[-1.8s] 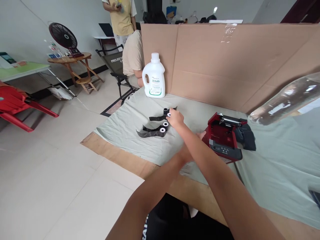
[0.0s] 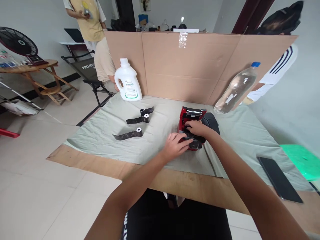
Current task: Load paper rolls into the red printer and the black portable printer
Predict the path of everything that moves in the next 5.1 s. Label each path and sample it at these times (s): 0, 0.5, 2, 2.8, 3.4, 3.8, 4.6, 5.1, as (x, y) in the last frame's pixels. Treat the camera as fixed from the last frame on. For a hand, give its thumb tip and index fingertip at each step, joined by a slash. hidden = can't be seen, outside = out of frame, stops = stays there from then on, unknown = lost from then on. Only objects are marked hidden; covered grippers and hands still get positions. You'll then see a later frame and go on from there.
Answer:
red printer with black lid: (191, 128) (192, 129) (193, 134) (193, 133) (193, 129) (187, 110) stops
black portable printer: (211, 123) (211, 123) (211, 123) (211, 123) (211, 123) (211, 123) (206, 117) (199, 134)
left hand: (188, 144)/(192, 140) (187, 147)/(193, 146) (184, 143)/(182, 128) (184, 145)/(179, 126) (185, 142)/(183, 126) (185, 119)/(180, 105) (182, 118)/(180, 109) (184, 138)/(184, 131)
right hand: (188, 128)/(184, 128) (203, 113)/(201, 112) (200, 132)/(200, 127) (202, 132)/(200, 127) (204, 133)/(201, 126) (195, 109)/(191, 109) (200, 119)/(209, 110) (195, 141)/(207, 126)

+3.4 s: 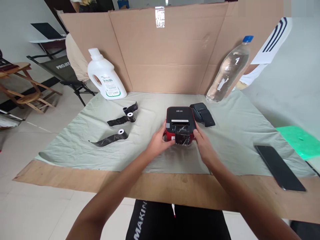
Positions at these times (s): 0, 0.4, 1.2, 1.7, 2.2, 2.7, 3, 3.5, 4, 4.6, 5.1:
red printer with black lid: (180, 125) (174, 103) stops
black portable printer: (202, 113) (202, 113) (197, 108) (189, 129) (185, 136) (190, 140) stops
left hand: (175, 140)/(171, 122) (173, 113)/(166, 98) (171, 112)/(169, 103) (173, 134)/(174, 127) (174, 144)/(178, 139) (177, 139)/(178, 143) (180, 141)/(180, 144) (179, 141)/(180, 144) (180, 138)/(178, 143) (176, 127)/(174, 133) (174, 125)/(174, 134)
right hand: (193, 128)/(191, 120) (183, 101)/(179, 101) (191, 111)/(200, 100) (186, 136)/(198, 118) (183, 143)/(193, 125) (196, 132)/(193, 124) (201, 131)/(192, 124) (202, 129)/(193, 122) (202, 129)/(193, 122) (202, 129)/(193, 121) (190, 129)/(186, 129)

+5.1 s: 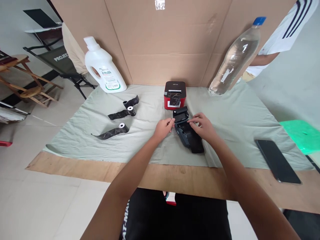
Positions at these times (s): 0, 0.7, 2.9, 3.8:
black portable printer: (189, 133) (187, 132) (184, 127) (186, 132)
black paper roll with white core: (122, 128) (122, 128) (122, 128) (165, 131)
small black paper roll: (185, 126) (187, 125) (143, 108) (144, 109)
left hand: (174, 119)/(174, 128) (174, 119)/(173, 128) (175, 120)/(169, 128) (173, 121)/(175, 121)
right hand: (190, 123)/(186, 123) (190, 127)/(185, 124) (142, 111)/(142, 107) (165, 131)/(158, 127)

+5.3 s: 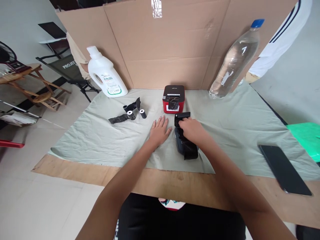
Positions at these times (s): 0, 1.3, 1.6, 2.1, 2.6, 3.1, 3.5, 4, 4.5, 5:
red printer with black lid: (174, 99) (174, 99) (174, 99) (174, 99) (174, 99) (174, 99) (174, 98) (180, 126) stops
black portable printer: (186, 140) (187, 141) (186, 140) (182, 140) (201, 111) (199, 108) stops
left hand: (171, 128)/(168, 119) (176, 129)/(175, 129) (175, 129)/(176, 129) (170, 129)/(176, 127) (185, 141)/(185, 129) (174, 127)/(176, 120) (168, 105)/(166, 95) (166, 139)/(166, 125) (167, 141)/(166, 126) (166, 139)/(167, 128)
right hand: (187, 127)/(182, 129) (185, 134)/(184, 128) (182, 134)/(184, 127) (177, 141)/(180, 128) (196, 109)/(200, 100) (193, 109)/(197, 98) (169, 108)/(179, 92) (176, 142)/(189, 118) (179, 143)/(193, 120) (179, 144)/(194, 120)

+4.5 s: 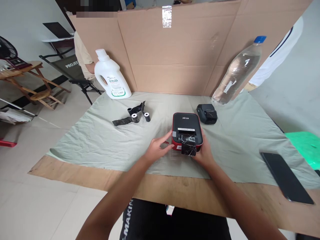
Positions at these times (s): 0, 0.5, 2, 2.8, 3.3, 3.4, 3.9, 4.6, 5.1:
red printer with black lid: (186, 132) (188, 132) (187, 132) (188, 131) (186, 133) (186, 128) (184, 128) (181, 129) (181, 129)
black paper roll with white core: hidden hidden hidden hidden hidden (186, 134) (185, 130) (184, 128) (181, 125)
left hand: (173, 145)/(172, 130) (172, 143)/(174, 132) (172, 144)/(177, 136) (171, 140)/(176, 135) (169, 140)/(175, 136) stops
right hand: (185, 147)/(199, 125) (184, 148)/(201, 125) (184, 148)/(201, 125) (184, 148)/(201, 125) (207, 126)/(204, 112) (203, 119)/(198, 110) (183, 129)/(186, 130) (185, 126)/(182, 123) (189, 125)/(183, 122)

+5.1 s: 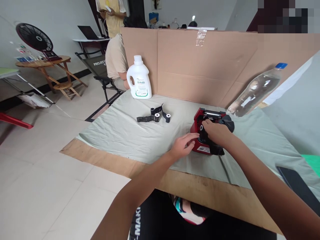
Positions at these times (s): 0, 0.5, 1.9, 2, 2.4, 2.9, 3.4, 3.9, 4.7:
red printer with black lid: (207, 132) (207, 134) (207, 130) (208, 129) (209, 132) (208, 133) (208, 133) (208, 132) (214, 136)
black paper roll with white core: (205, 129) (198, 110) (152, 132) stops
black paper roll with white core: (157, 117) (157, 117) (161, 111) (167, 112) (213, 131) (204, 132) (205, 135) (206, 136) hidden
left hand: (194, 142)/(200, 138) (193, 143)/(200, 137) (194, 146)/(200, 137) (191, 144)/(197, 141) (192, 143)/(200, 135) (191, 142)/(200, 135) (192, 142)/(200, 135) (192, 140)/(200, 133) (211, 131)/(212, 130)
right hand: (211, 130)/(205, 127) (199, 113)/(196, 103) (160, 111)/(159, 109) (165, 110)/(164, 107) (212, 127)/(206, 124) (204, 129)/(198, 128) (207, 130)/(202, 130) (212, 142)/(205, 140) (209, 151)/(206, 147)

